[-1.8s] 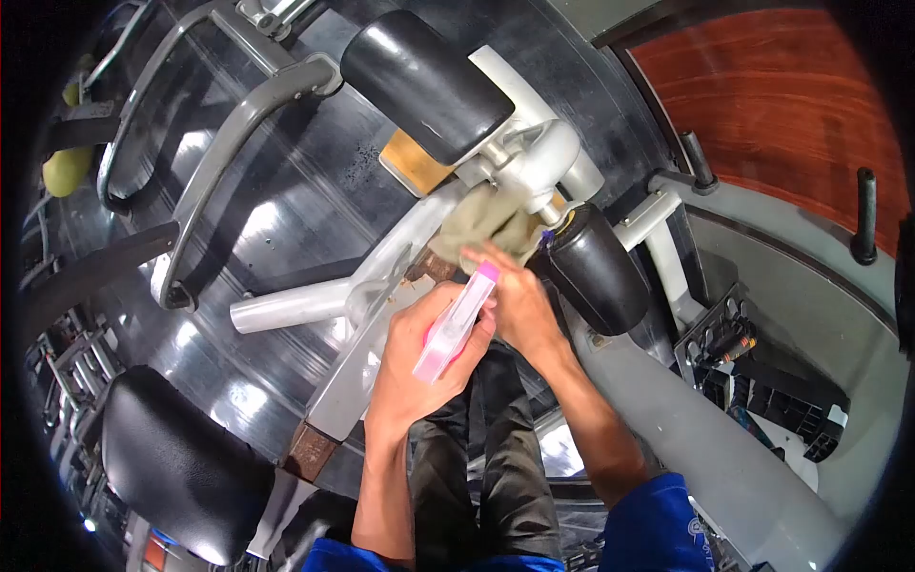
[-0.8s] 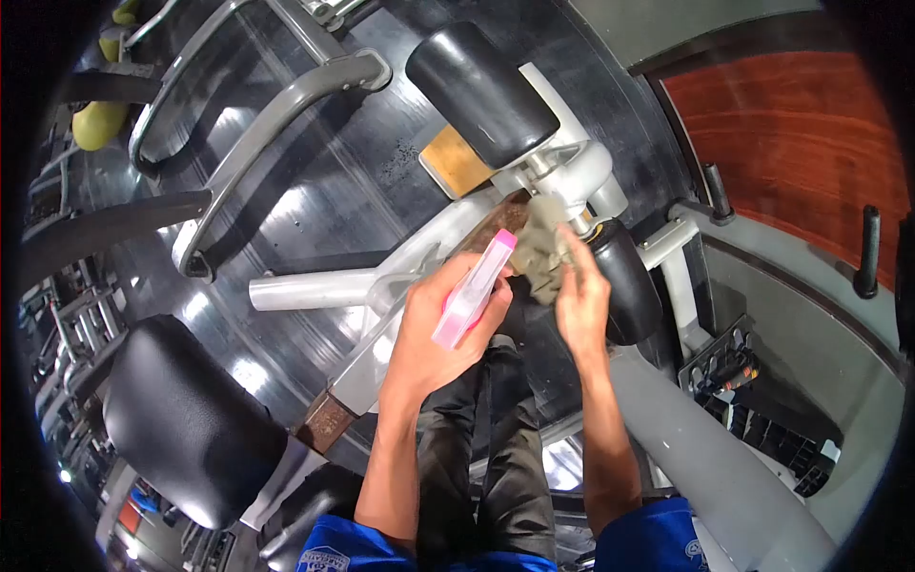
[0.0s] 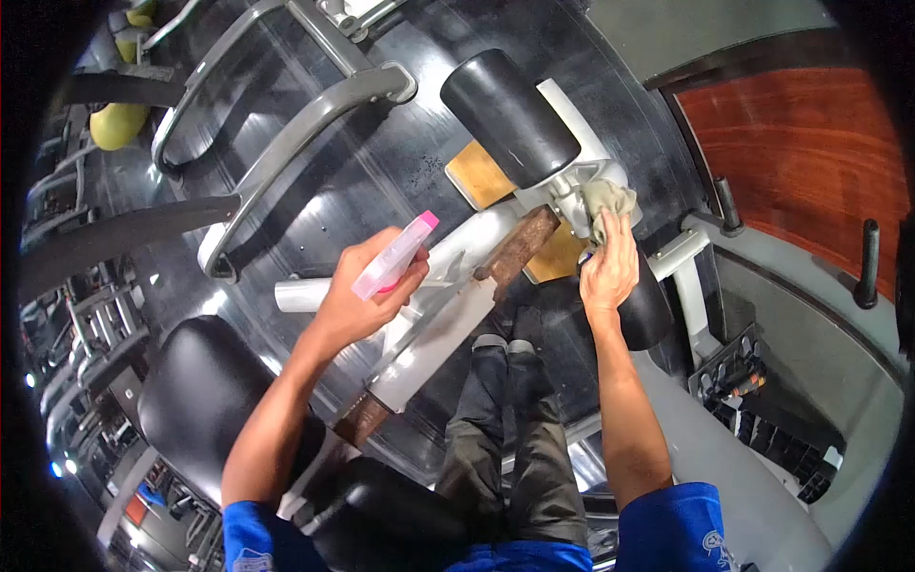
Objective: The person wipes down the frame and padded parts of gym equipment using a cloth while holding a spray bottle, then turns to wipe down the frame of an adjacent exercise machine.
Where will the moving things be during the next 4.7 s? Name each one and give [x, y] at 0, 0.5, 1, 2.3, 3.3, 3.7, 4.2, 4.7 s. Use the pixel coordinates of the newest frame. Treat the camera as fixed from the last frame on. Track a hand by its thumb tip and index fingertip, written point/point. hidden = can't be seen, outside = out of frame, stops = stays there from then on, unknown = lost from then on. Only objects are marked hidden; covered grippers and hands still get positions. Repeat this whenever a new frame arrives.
pink and white spray bottle: [393, 260] [383, 240] [391, 237] [392, 241] [395, 240] [395, 241] [388, 235] [389, 231]
olive green cloth: [609, 204] [607, 206] [616, 205] [495, 25] [544, 91] [526, 115] [465, 67] [483, 157]
left hand: [427, 272]/[423, 263] [406, 248]/[410, 239] [404, 248]/[411, 235] [411, 244]/[415, 234] [414, 245]/[415, 234] [411, 245]/[416, 233] [404, 236]/[409, 224] [404, 231]/[406, 224]
right hand: [607, 244]/[610, 207] [608, 252]/[611, 211] [629, 232]/[642, 204] [510, 104]/[476, 67] [566, 123]/[554, 94] [536, 164]/[517, 131] [494, 128]/[458, 102] [531, 169]/[512, 125]

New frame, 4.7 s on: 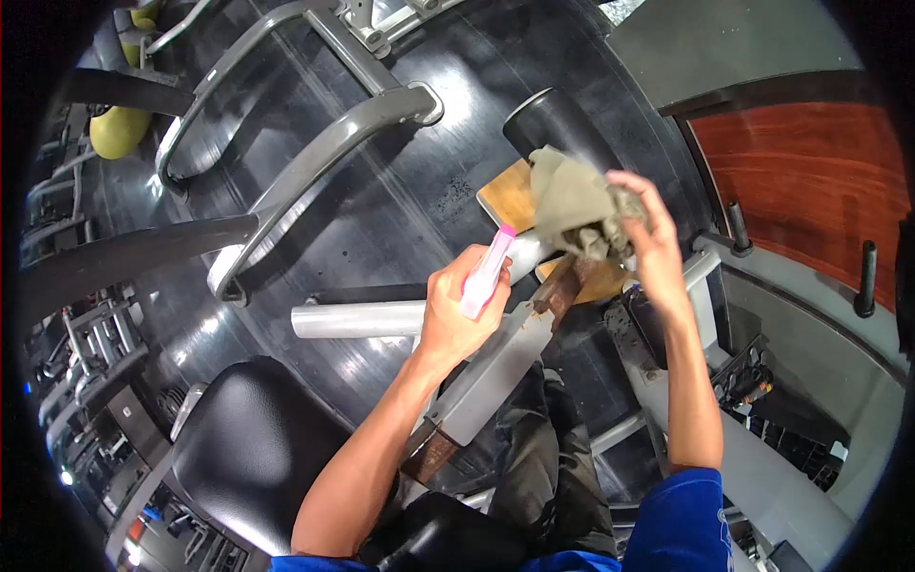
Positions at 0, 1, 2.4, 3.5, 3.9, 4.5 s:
olive green cloth: [580, 206] [592, 138] [647, 153] [516, 113] [584, 180] [562, 100]
right hand: [624, 220]/[610, 178] [606, 201]/[591, 158] [665, 157]/[660, 139] [523, 149]/[503, 122] [607, 235]/[593, 193] [573, 143]/[572, 96]

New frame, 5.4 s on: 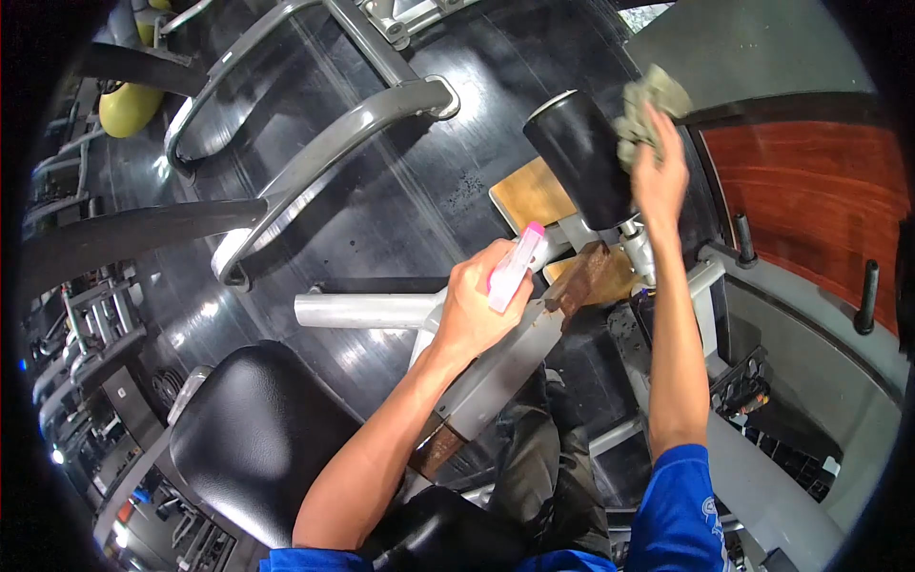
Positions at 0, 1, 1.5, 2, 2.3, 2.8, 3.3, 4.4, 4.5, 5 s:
olive green cloth: [648, 114] [585, 94] [606, 177] [654, 114] [602, 113] [674, 149] [627, 143] [578, 156] [588, 180] [588, 201]
right hand: [642, 148]/[642, 108] [593, 143]/[580, 105] [624, 232]/[599, 196] [652, 146]/[652, 108] [611, 160]/[600, 120] [687, 167]/[687, 143] [644, 162]/[636, 139] [579, 213]/[559, 197] [594, 233]/[574, 216] [639, 213]/[613, 178]

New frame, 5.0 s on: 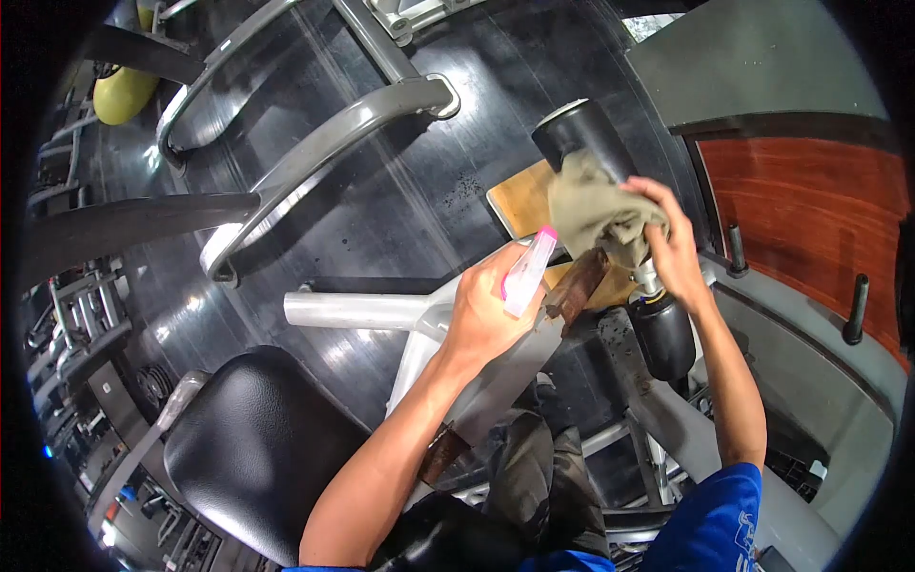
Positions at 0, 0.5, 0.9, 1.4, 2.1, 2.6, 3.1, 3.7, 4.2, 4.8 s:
pink and white spray bottle: [528, 275] [529, 279] [526, 275] [528, 276] [520, 275] [519, 273] [523, 277] [523, 278] [531, 288] [657, 396]
olive green cloth: [600, 212] [581, 153] [588, 175] [643, 139] [632, 214] [585, 100] [651, 206] [603, 90] [596, 198] [691, 404]
left hand: [536, 275]/[537, 265] [534, 280]/[536, 269] [532, 276]/[534, 266] [536, 278]/[538, 268] [531, 278]/[531, 267] [529, 277]/[531, 264] [530, 282]/[531, 270] [534, 288]/[535, 276] [541, 301]/[541, 291] [646, 416]/[658, 394]
right hand: [649, 226]/[626, 190] [596, 188]/[592, 145] [623, 215]/[604, 180] [664, 161]/[663, 123] [661, 244]/[643, 213] [619, 118]/[603, 90] [665, 236]/[656, 210] [613, 156]/[599, 119] [614, 239]/[597, 218] [706, 418]/[707, 382]

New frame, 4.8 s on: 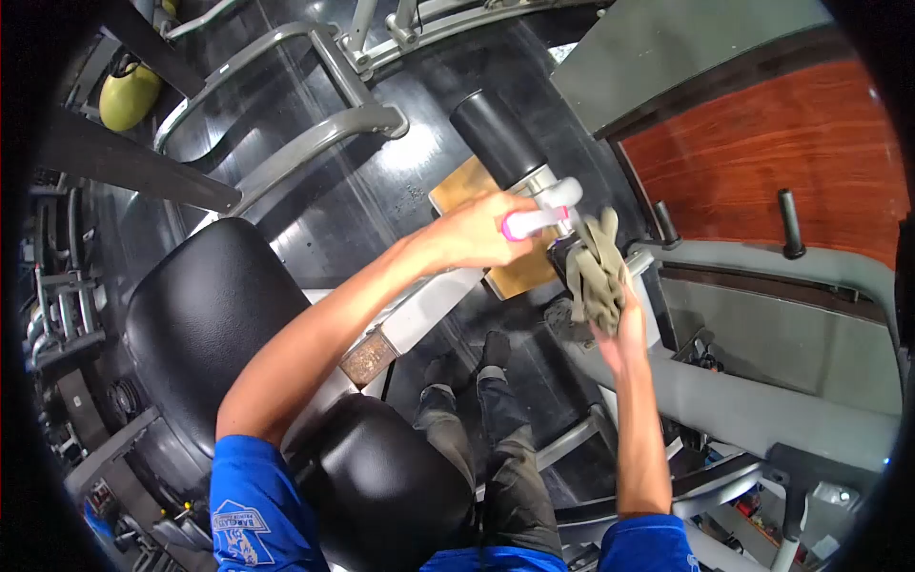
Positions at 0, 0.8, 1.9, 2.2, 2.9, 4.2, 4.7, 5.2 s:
pink and white spray bottle: [532, 223] outside hidden hidden hidden hidden hidden [856, 384]
olive green cloth: [596, 272] [676, 489] [803, 533] [827, 507] hidden hidden hidden hidden
left hand: [526, 240]/[536, 228] outside/[571, 569] unknown
right hand: [615, 280]/[606, 251] [710, 510]/[689, 467] [810, 543]/[808, 506] [838, 497]/[842, 476] unknown

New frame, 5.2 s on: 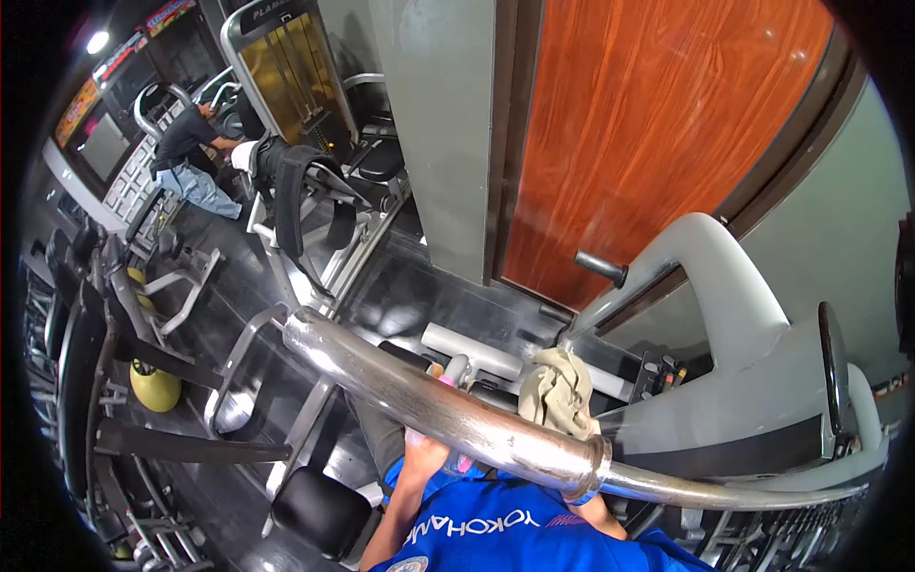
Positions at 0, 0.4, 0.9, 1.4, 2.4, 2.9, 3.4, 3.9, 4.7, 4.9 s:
pink and white spray bottle: [455, 450] [391, 347] [319, 284] [299, 264] [300, 206] [367, 146] [400, 144] [464, 148] [540, 177] [544, 175]
olive green cloth: [558, 393] [499, 354] [397, 303] [359, 285] [378, 244] [430, 177] [443, 187] [477, 238] [521, 241] [525, 241]
left hand: [453, 418]/[446, 400] [409, 352]/[415, 348] [331, 289]/[336, 282] [309, 267]/[314, 264] [309, 210]/[320, 201] [369, 153]/[379, 151] [403, 150]/[409, 151] [464, 157]/[472, 161] [539, 188]/[546, 193] [541, 186]/[549, 193]
right hand: [583, 399]/[556, 378] [535, 366]/[513, 345] [419, 318]/[412, 294] [361, 295]/[382, 276] [378, 252]/[393, 237] [435, 185]/[446, 171] [447, 195]/[459, 182] [477, 255]/[500, 243] [521, 251]/[542, 254] [520, 252]/[544, 257]

